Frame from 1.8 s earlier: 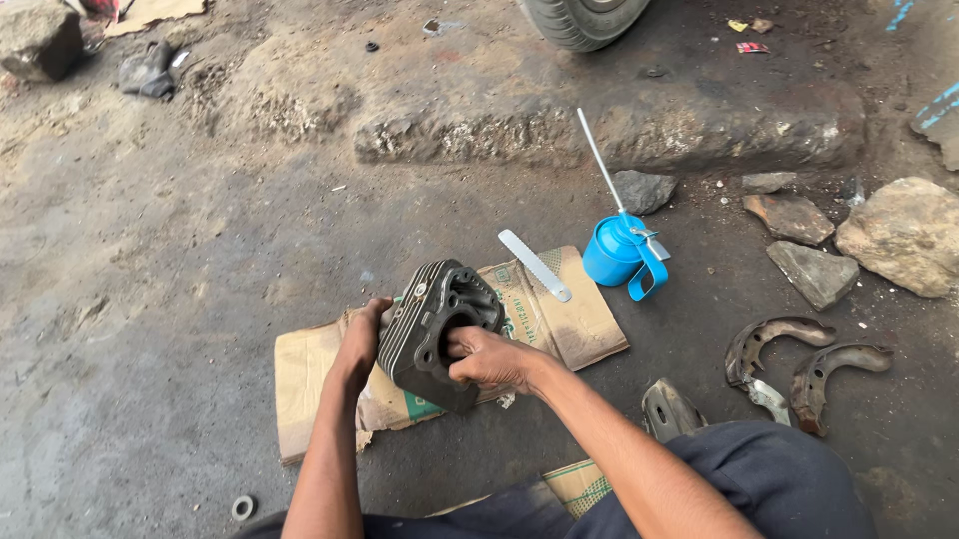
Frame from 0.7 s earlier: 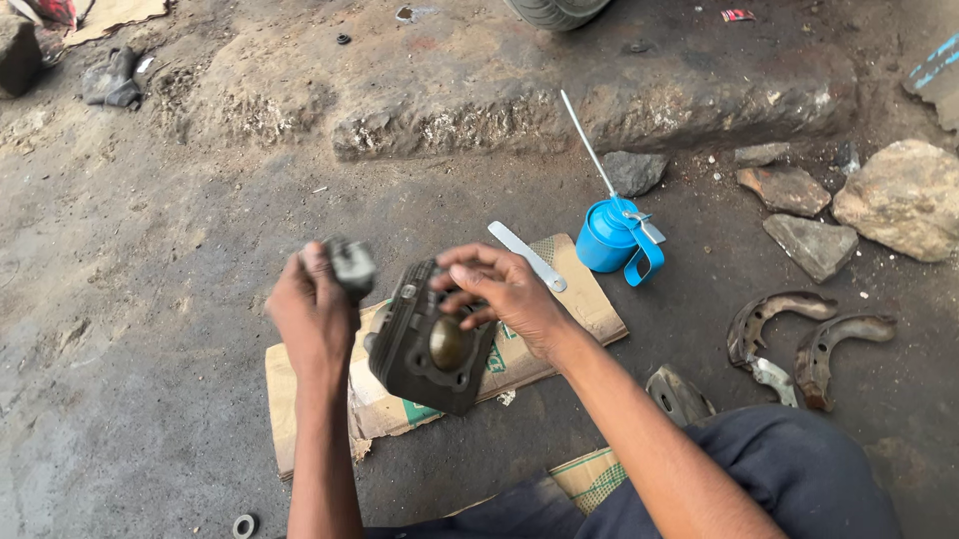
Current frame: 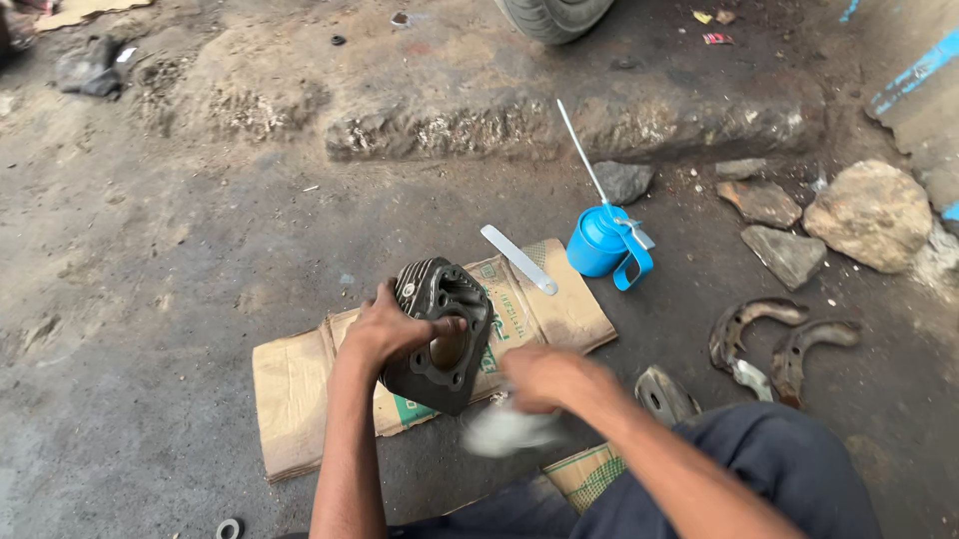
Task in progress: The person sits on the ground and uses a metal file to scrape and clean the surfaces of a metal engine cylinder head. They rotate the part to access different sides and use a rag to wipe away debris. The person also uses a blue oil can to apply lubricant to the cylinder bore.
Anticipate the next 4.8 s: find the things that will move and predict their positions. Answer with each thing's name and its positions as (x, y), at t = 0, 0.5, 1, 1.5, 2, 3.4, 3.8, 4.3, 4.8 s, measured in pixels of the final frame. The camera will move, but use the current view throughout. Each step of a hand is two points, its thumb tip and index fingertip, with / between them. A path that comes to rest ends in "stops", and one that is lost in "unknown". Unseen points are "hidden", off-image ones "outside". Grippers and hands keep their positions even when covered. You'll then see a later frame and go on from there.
finned metal engine cylinder block: (436, 334) (427, 321) (355, 312) (358, 310) (342, 318) stops
grey cloth rag: (509, 428) (660, 301) stops
blue oil can with long spout: (602, 243) (601, 237) (583, 257) (587, 299) (583, 308) (563, 314) (563, 312) (558, 313) (554, 316)
left hand: (458, 329)/(381, 280) (420, 310)/(380, 311) (337, 306)/(311, 339) (355, 314)/(290, 293) (442, 398)/(368, 332) (436, 394)/(371, 336) (436, 393)/(371, 334) (437, 393)/(383, 321) (398, 382)/(395, 320)
right hand: (520, 397)/(518, 379) (619, 233)/(629, 255) (636, 188)/(652, 227) (598, 226)/(618, 255) (579, 247)/(602, 276) (587, 279)/(586, 294) (592, 283)/(579, 285) (589, 279)/(573, 280) (585, 285)/(572, 287)

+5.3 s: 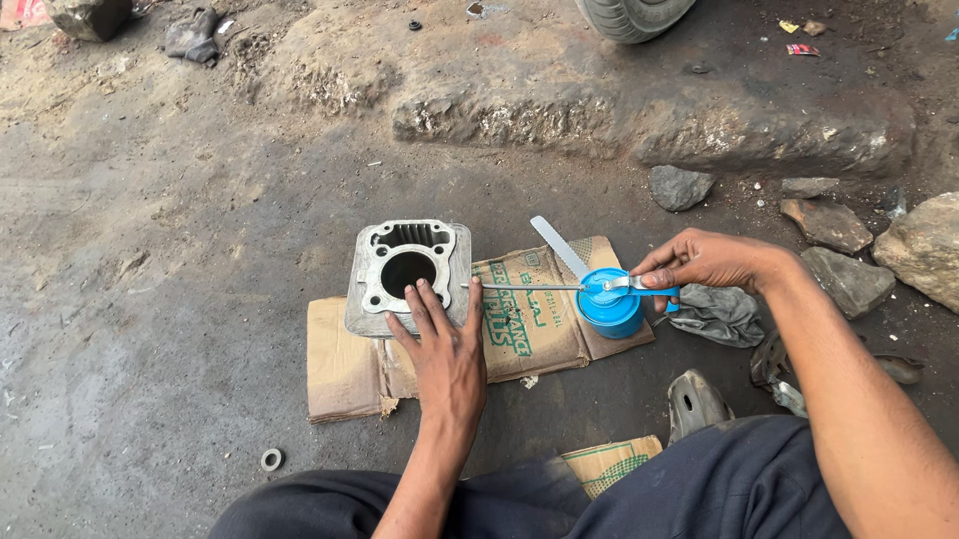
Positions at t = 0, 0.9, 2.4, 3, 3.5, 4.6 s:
blue oil can with long spout: (610, 302) (640, 277) (638, 257) stops
left hand: (447, 342)/(471, 278) (474, 350)/(480, 288) (434, 320)/(415, 261) (425, 315)/(393, 257) (439, 317)/(402, 262) (462, 339)/(451, 277)
right hand: (646, 285)/(631, 285) (678, 220)/(676, 238) (518, 321)/(454, 283) (523, 332)/(451, 302) (514, 342)/(463, 284) (489, 274)/(458, 215)

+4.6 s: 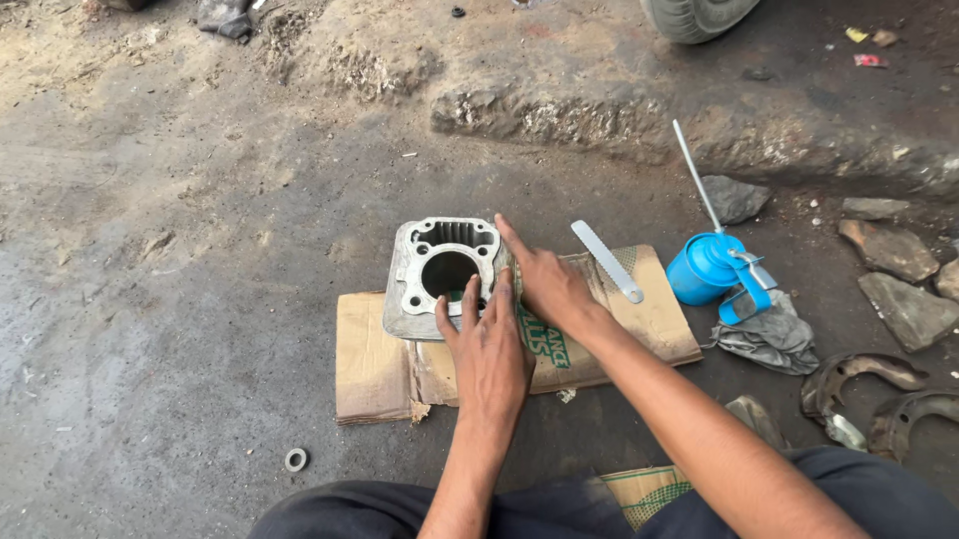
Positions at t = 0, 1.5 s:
left hand: (504, 339)/(499, 274) (482, 312)/(447, 250)
right hand: (530, 273)/(504, 210) (571, 329)/(518, 269)

